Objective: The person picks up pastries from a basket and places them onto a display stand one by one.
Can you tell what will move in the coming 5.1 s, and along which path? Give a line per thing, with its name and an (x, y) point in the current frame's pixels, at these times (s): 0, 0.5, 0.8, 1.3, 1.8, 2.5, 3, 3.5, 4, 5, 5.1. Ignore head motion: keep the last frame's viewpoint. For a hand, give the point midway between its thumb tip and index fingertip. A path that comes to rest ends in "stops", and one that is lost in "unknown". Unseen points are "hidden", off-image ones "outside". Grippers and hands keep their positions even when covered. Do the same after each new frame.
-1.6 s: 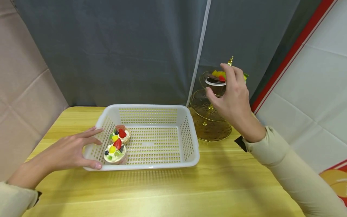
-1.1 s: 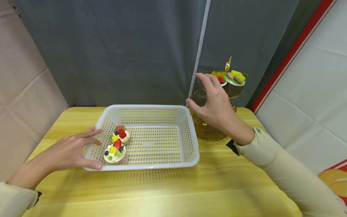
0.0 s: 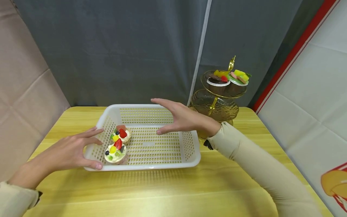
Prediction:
cream cupcake with strawberry and kiwi: (116, 153) (116, 153) (116, 153) (116, 153) (116, 153) (116, 153) (115, 153) (115, 153) (114, 154) (115, 136) (117, 135)
right hand: (153, 116) (144, 124) (139, 131) (130, 142) (125, 149) (120, 156) (118, 158) (116, 157) (116, 156) (114, 139) (116, 138)

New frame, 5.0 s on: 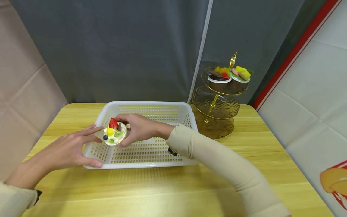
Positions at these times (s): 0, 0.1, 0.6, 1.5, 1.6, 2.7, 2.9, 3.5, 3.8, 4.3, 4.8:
cream cupcake with strawberry and kiwi: (114, 133) (116, 132) (128, 124) (164, 114) (167, 112) (193, 103) (196, 103) (200, 104) (201, 104) (203, 104) (206, 104)
right hand: (113, 137) (115, 135) (127, 128) (164, 113) (166, 112) (194, 104) (197, 102) (200, 102) (202, 102) (205, 102) (208, 101)

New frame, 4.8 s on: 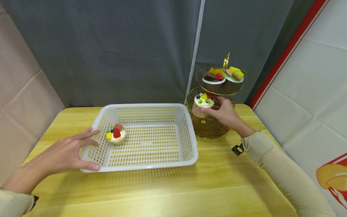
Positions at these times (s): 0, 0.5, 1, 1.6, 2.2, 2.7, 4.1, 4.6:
cream cupcake with strawberry and kiwi: (203, 104) (209, 104) (214, 105) (219, 105) (222, 106) stops
right hand: (205, 102) (209, 101) (214, 102) (219, 102) (222, 103) (225, 102) (205, 111) (189, 110)

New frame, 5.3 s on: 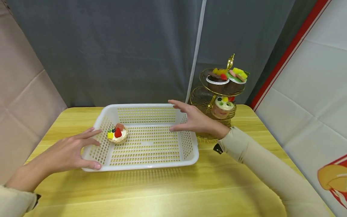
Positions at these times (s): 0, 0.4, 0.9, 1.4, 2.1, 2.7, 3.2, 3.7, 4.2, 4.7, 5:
right hand: (169, 115) (159, 115) (146, 115) (136, 117) (125, 124) (121, 130) (117, 134) (115, 132) (114, 135) (115, 137) (117, 135)

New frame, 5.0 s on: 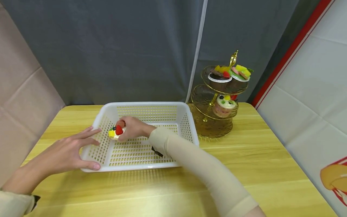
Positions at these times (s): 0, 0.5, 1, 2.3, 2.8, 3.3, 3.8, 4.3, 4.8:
small cream fruit tart: (118, 131) (120, 121) (130, 108) (181, 96) (191, 98) (196, 100) (202, 102) (206, 102) (205, 102)
right hand: (117, 134) (119, 124) (128, 109) (180, 95) (190, 96) (195, 100) (202, 100) (205, 103) (204, 104)

